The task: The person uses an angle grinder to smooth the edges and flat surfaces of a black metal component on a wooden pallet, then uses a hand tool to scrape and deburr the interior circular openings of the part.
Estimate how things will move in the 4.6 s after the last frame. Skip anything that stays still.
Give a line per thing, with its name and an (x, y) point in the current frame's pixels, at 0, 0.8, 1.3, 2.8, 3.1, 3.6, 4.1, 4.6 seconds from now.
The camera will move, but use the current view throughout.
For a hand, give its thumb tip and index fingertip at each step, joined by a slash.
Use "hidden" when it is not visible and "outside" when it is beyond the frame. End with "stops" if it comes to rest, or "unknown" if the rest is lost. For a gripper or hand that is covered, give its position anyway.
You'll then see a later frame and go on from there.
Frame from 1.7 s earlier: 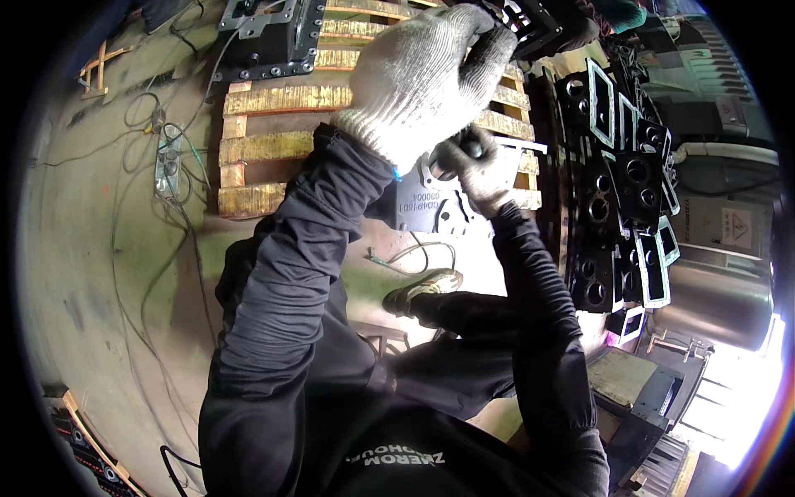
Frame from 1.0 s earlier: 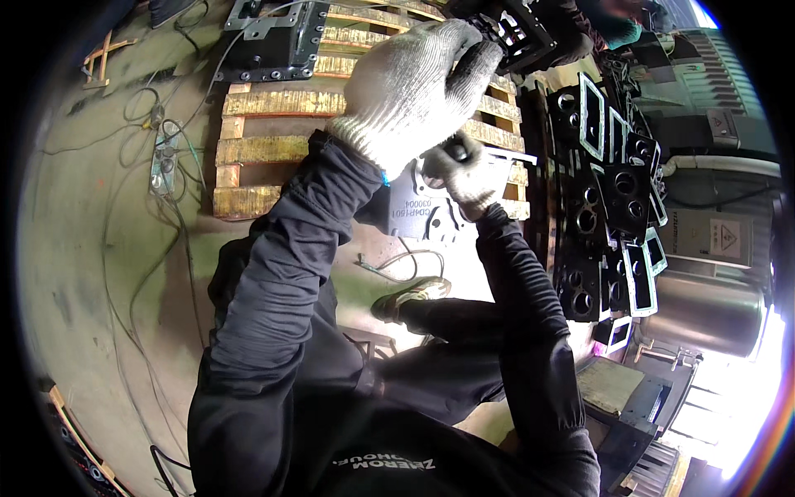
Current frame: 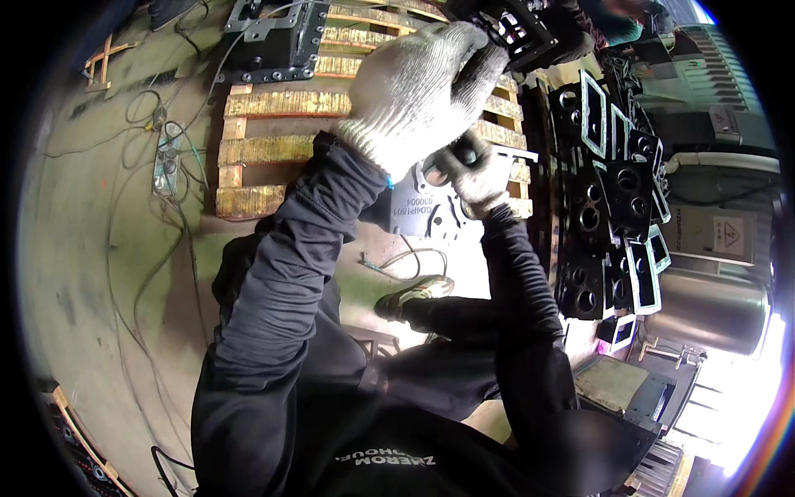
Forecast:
metal deburring scraper with dark handle: (458, 155) (468, 153) hidden (414, 186) (428, 187) (453, 190) (472, 188) (469, 176)
left hand: (503, 66)/(478, 52) (508, 71)/(494, 50) (518, 80)/(500, 54) (506, 87)/(496, 69) (514, 90)/(505, 70) (520, 86)/(507, 66) (533, 86)/(513, 66) (512, 56)/(497, 45)
right hand: (437, 149)/(447, 152) (443, 147)/(449, 148) (443, 132)/(442, 116) (433, 179)/(424, 183) (431, 186)/(421, 193) (469, 206)/(461, 210) (491, 203)/(480, 191) (472, 172)/(477, 171)

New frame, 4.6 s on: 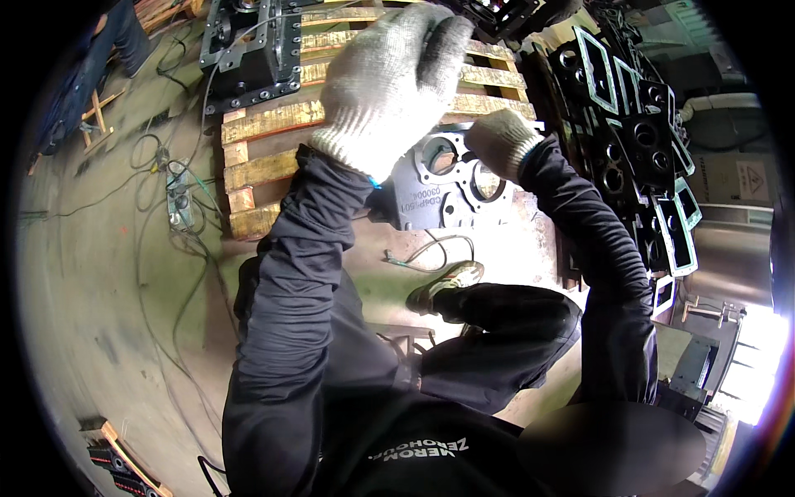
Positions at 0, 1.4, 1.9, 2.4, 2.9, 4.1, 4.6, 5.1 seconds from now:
metal deburring scraper with dark handle: (470, 157) (457, 195) (455, 202) (474, 186) (473, 197) (474, 197) (492, 175) (498, 180)
left hand: (461, 24)/(445, 16) (414, 110)/(382, 116) (399, 104)/(367, 115) (409, 107)/(381, 113) (396, 106)/(368, 114) (396, 105)/(368, 111) (408, 114)/(380, 126) (416, 115)/(388, 123)
right hand: (471, 152)/(477, 150) (481, 182)/(476, 188) (460, 199)/(451, 209) (472, 192)/(474, 195) (480, 223)/(484, 221) (493, 213)/(483, 200) (518, 151)/(500, 160) (519, 154)/(512, 164)

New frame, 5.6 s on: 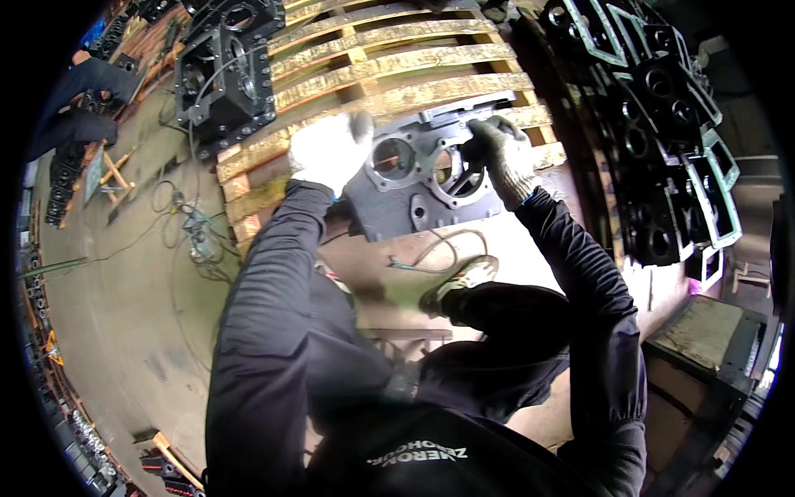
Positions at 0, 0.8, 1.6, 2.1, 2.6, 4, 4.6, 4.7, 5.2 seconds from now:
metal deburring scraper with dark handle: (468, 166) (478, 163) (491, 158) (488, 183) (472, 169) (473, 143) (484, 170) (486, 168) (473, 170)
left hand: (368, 117)/(346, 133) (375, 119)/(354, 129) (373, 121)/(355, 133) (374, 119)/(359, 130) (361, 125)/(361, 111) (397, 123)/(395, 111) (438, 84)/(434, 69) (436, 83)/(430, 67) (435, 116)/(425, 109)
right hand: (473, 122)/(471, 126) (460, 124)/(465, 129) (484, 108)/(493, 117) (474, 160)/(484, 165) (454, 155)/(468, 152) (482, 103)/(478, 111) (486, 141)/(491, 149) (488, 146)/(492, 153) (459, 157)/(469, 162)

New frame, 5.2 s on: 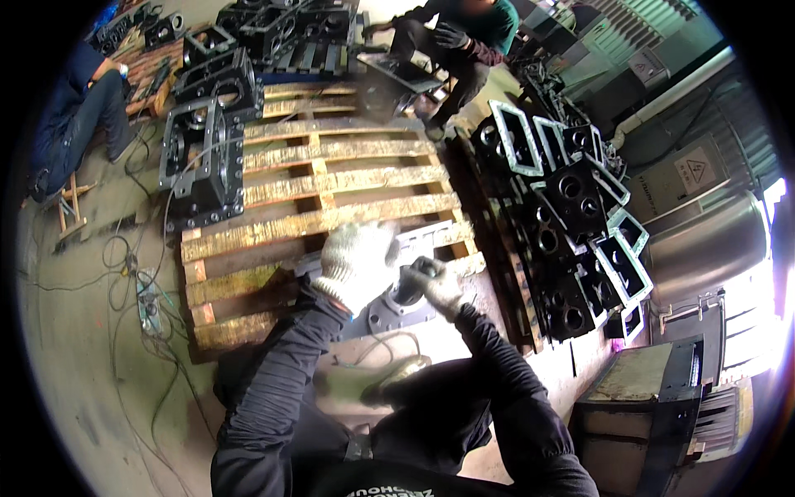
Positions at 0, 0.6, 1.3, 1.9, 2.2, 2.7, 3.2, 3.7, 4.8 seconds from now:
metal deburring scraper with dark handle: (414, 282) (413, 282) (397, 275) (405, 282) (408, 278) (426, 273) (415, 268) (431, 275) (420, 313)
left hand: (397, 243)/(388, 236) (402, 264)/(394, 255) (388, 264)/(380, 251) (384, 271)/(377, 262) (382, 269)/(375, 261) (382, 260)/(375, 245) (380, 248)/(373, 236) (384, 246)/(374, 236) (394, 249)/(387, 237)
right hand: (404, 272)/(411, 276) (392, 287)/(403, 285) (386, 288)/(391, 281) (387, 291)/(394, 285) (393, 284)/(399, 282) (452, 251)/(446, 257) (410, 246)/(410, 251) (446, 240)/(440, 250) (441, 319)/(434, 320)

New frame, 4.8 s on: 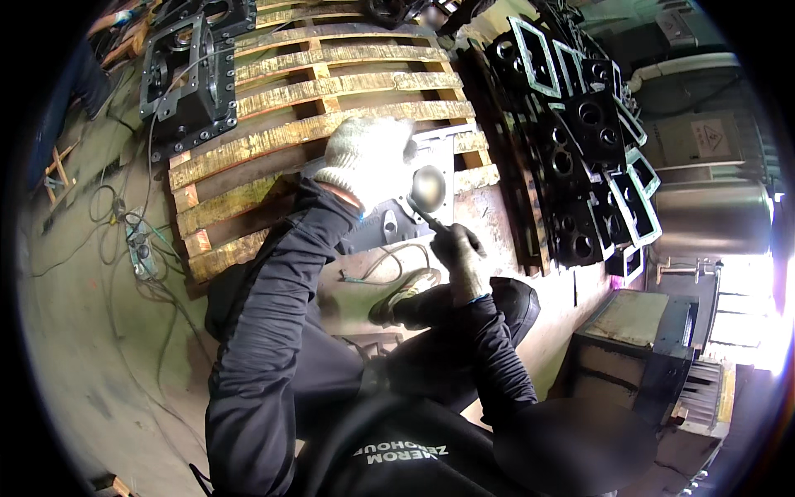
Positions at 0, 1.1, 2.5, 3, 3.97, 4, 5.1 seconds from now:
metal deburring scraper with dark handle: (432, 222) (402, 216) (449, 193) (422, 186) (438, 195) (440, 191) (397, 210)
left hand: (411, 148)/(401, 136) (397, 138)/(384, 130) (397, 140)/(390, 129) (378, 140)/(375, 134) (392, 142)/(384, 131) (394, 143)/(386, 132) (386, 149)/(377, 138)
right hand: (456, 230)/(447, 230) (411, 203)/(405, 218) (451, 206)/(453, 210) (437, 200)/(434, 198) (444, 191)/(443, 192) (450, 190)/(449, 192) (403, 211)/(404, 217)

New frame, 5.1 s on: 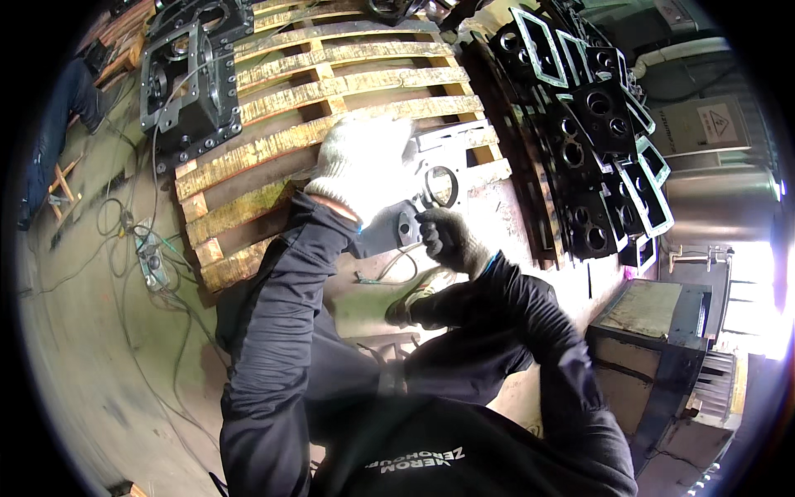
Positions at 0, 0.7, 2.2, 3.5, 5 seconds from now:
metal deburring scraper with dark handle: (420, 211) (429, 209) (441, 186) (440, 194) (448, 206)
left hand: (410, 150)/(400, 139) (424, 144)/(413, 132) (406, 139)/(399, 124) (385, 149)/(379, 140) (520, 324)/(484, 199)
right hand: (427, 212)/(428, 218) (433, 212)/(432, 213) (451, 199)/(460, 191) (433, 210)/(443, 215) (464, 222)/(465, 219)

